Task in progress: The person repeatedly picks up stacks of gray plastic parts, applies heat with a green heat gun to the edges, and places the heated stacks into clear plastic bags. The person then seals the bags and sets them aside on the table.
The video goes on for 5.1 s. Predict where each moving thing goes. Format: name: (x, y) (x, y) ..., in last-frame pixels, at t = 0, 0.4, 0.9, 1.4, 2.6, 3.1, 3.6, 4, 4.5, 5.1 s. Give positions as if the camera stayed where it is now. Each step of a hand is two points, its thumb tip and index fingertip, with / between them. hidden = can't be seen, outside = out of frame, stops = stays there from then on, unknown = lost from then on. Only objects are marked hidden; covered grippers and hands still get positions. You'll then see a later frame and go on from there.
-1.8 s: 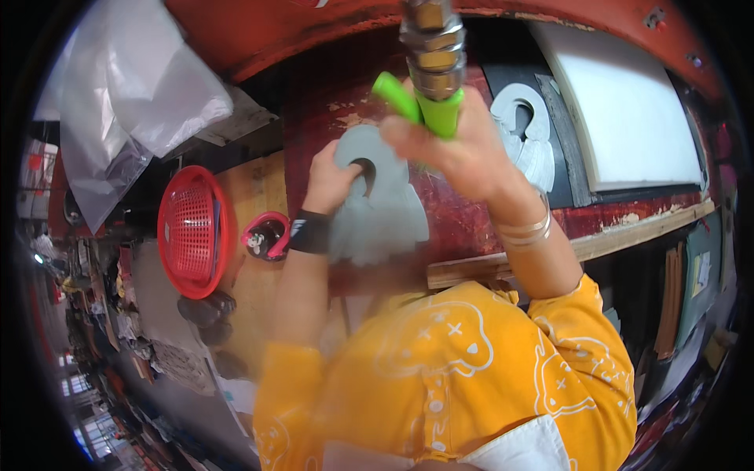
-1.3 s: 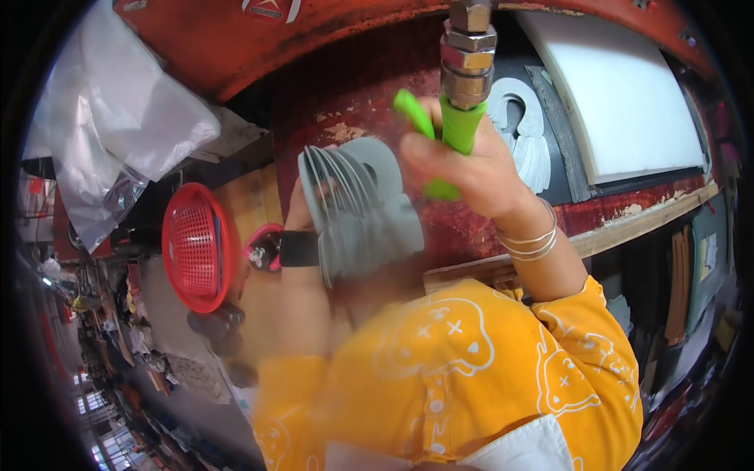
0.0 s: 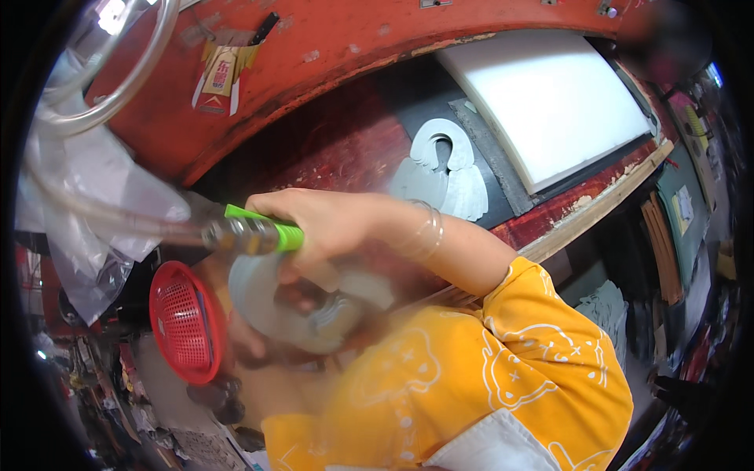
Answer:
green air gun: (283, 237) (428, 163) (411, 143) (432, 159) (321, 218) (316, 198) (415, 133) (376, 167) (374, 150) (344, 164)
thick stack of gray parts: (304, 304) (247, 249) (235, 246) (241, 239) (296, 258) (304, 250) (294, 291) (316, 279) (319, 277) (321, 275)
left hand: (275, 347)/(305, 283) (207, 290)/(216, 218) (174, 317)/(206, 198) (179, 295)/(222, 185) (224, 289)/(280, 245) (287, 271)/(258, 222) (278, 271)/(281, 253) (302, 267)/(300, 225) (297, 261)/(304, 239) (311, 256)/(309, 233)
right hand: (292, 279)/(267, 240) (363, 152)/(334, 153) (328, 188)/(333, 190) (341, 182)/(347, 164) (305, 249)/(248, 194) (297, 237)/(291, 189) (329, 146)/(300, 139) (306, 206)/(316, 195) (326, 175)/(323, 179) (310, 190)/(320, 174)

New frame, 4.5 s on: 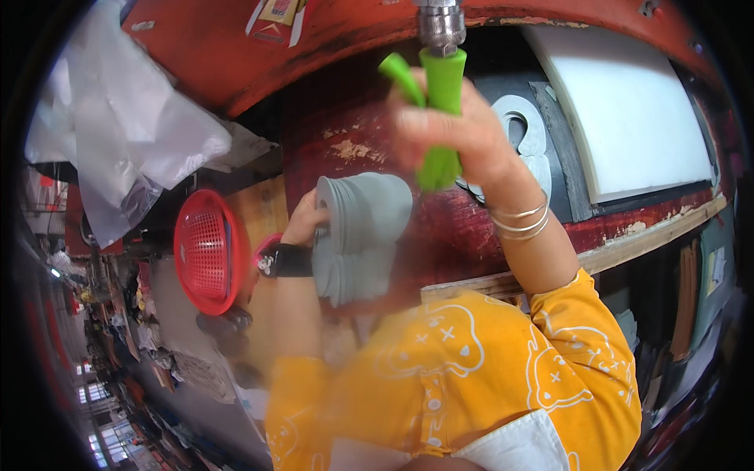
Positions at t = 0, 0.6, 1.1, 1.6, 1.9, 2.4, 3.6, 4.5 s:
green air gun: (442, 112) (409, 119) (355, 178) (385, 81) (456, 132) (440, 132) (309, 143) (309, 143)
thick stack of gray parts: (357, 233) (361, 231) (353, 236) (334, 205) (315, 194) (306, 193) (341, 195) (408, 190)
left hand: (337, 212)/(349, 190) (354, 210)/(356, 185) (341, 237)/(322, 176) (310, 219)/(330, 196) (260, 193)/(275, 164) (242, 219)/(256, 189) (340, 256)/(326, 189) (337, 198)/(343, 178)
right hand: (400, 130)/(393, 134) (374, 143)/(387, 126) (340, 210)/(337, 159) (346, 120)/(360, 83) (376, 196)/(380, 172) (373, 191)/(392, 171) (371, 209)/(352, 166) (447, 177)/(428, 142)

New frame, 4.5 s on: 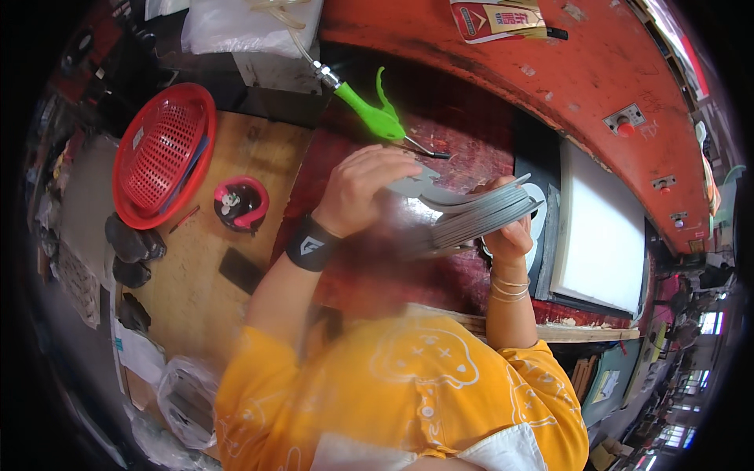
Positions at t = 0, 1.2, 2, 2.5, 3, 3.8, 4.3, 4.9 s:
thick stack of gray parts: (465, 214) (416, 187) (406, 202) (401, 204) (390, 231) (215, 378) (205, 411) (201, 391)
clear plastic bag of parts: (191, 400) (191, 400) (191, 400) (191, 400) (191, 400) (191, 400) (187, 415) (199, 402)
left hand: (386, 182)/(414, 170) (404, 231)/(400, 176) (400, 214)/(394, 179) (391, 214)/(389, 186) (375, 243)/(375, 226) (239, 400)/(223, 388) (222, 435)/(219, 412) (228, 413)/(224, 407)
right hand: (506, 222)/(495, 187) (432, 213)/(446, 175) (410, 206)/(429, 178) (409, 193)/(417, 174) (414, 223)/(396, 218) (215, 377)/(212, 354) (201, 413)/(200, 401) (176, 381)/(179, 372)

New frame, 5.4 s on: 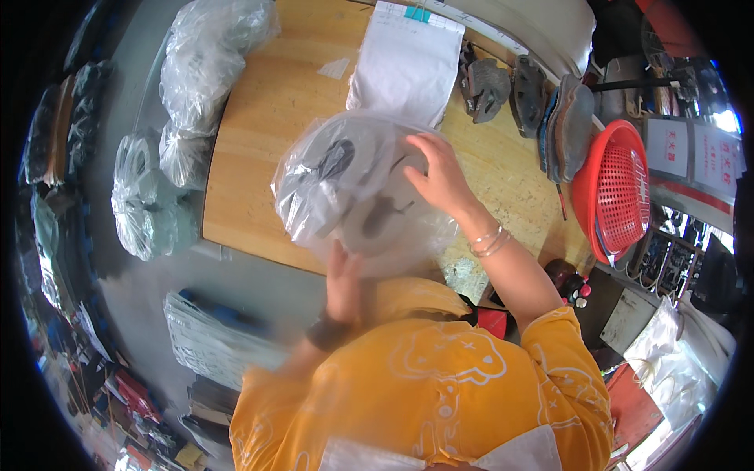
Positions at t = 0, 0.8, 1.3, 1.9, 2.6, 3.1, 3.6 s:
green air gun: (586, 383) (586, 383) (586, 383) (586, 383) (575, 428) (547, 464) (555, 450)
thin stack of gray parts: (514, 434) (514, 434) (505, 417) (532, 429) (535, 386) (532, 391) (539, 382)
clear plastic bag of parts: (359, 192) (349, 168) hidden hidden hidden hidden hidden
left hand: (355, 252)/(350, 231) (337, 218)/(321, 204) (536, 364)/(559, 353) (539, 429)/(548, 424) (547, 384)/(560, 378) (536, 399)/(543, 389) (555, 382)/(565, 375)
right hand: (410, 172)/(415, 140) (521, 309)/(532, 298) (510, 428)/(514, 435) (542, 458)/(554, 450) (568, 430)/(585, 427) (552, 464)/(556, 458) (559, 451)/(565, 443)

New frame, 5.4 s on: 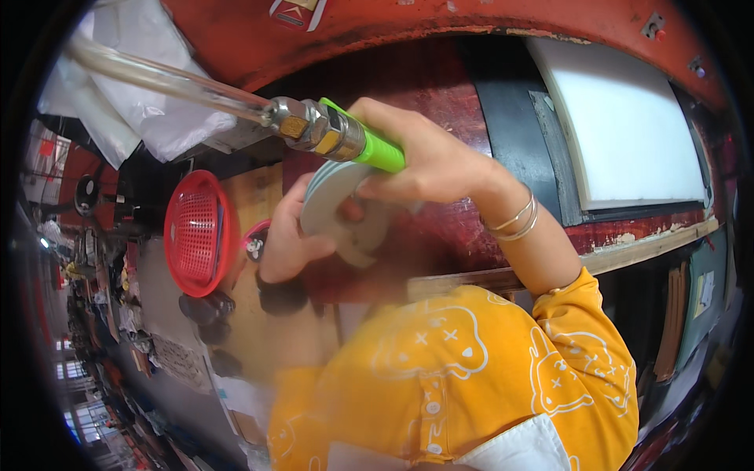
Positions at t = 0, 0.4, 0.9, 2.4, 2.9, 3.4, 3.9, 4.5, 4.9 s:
green air gun: (375, 150) (472, 127) (473, 114) (499, 145) (444, 110) (323, 98) stops
thin stack of gray parts: (351, 210) (288, 169) (307, 167) (295, 151) (296, 168) (367, 239) (353, 179) (399, 216) (400, 221)
left hand: (348, 228)/(345, 171) (255, 184)/(271, 125) (224, 227)/(286, 114) (177, 218)/(263, 89) (182, 215)/(291, 90) (265, 257)/(380, 267) (359, 209)/(339, 171) (357, 221)/(348, 197) (364, 239)/(351, 208)
right hand: (366, 194)/(351, 142) (393, 140)/(369, 84) (415, 145)/(426, 99) (459, 165)/(465, 116) (452, 153)/(441, 85) (353, 224)/(311, 170) (352, 198)/(353, 153) (421, 167)/(422, 124) (420, 172)/(408, 147)

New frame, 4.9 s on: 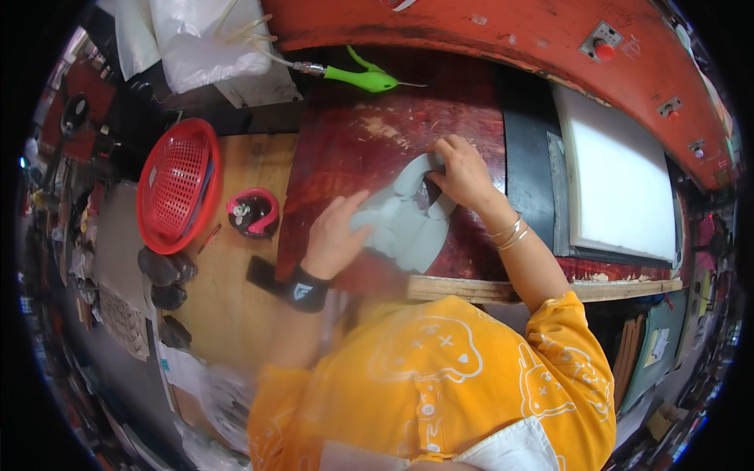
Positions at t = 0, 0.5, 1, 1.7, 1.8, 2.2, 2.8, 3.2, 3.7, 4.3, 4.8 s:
thin stack of gray parts: (408, 218) (409, 210) (408, 204) (406, 208) (406, 207) (384, 195) (392, 199) (409, 203) (416, 217) (411, 169) (398, 185)
left hand: (369, 228)/(363, 194) (380, 202)/(380, 186) (355, 161)/(360, 149) (299, 141)/(297, 131) (269, 134)/(269, 125) (318, 162)/(329, 144) (336, 161)/(335, 147) (374, 205)/(376, 181) (413, 201)/(404, 169) (402, 174)/(386, 162) (388, 179)/(376, 172)
right hand: (436, 176)/(431, 149) (433, 159)/(422, 134) (432, 143)/(421, 117) (401, 162)/(391, 142) (399, 160)/(390, 143) (392, 151)/(363, 112) (399, 143)/(399, 119) (430, 149)/(412, 118) (438, 183)/(436, 145) (416, 172)/(425, 145) (400, 181)/(402, 156)

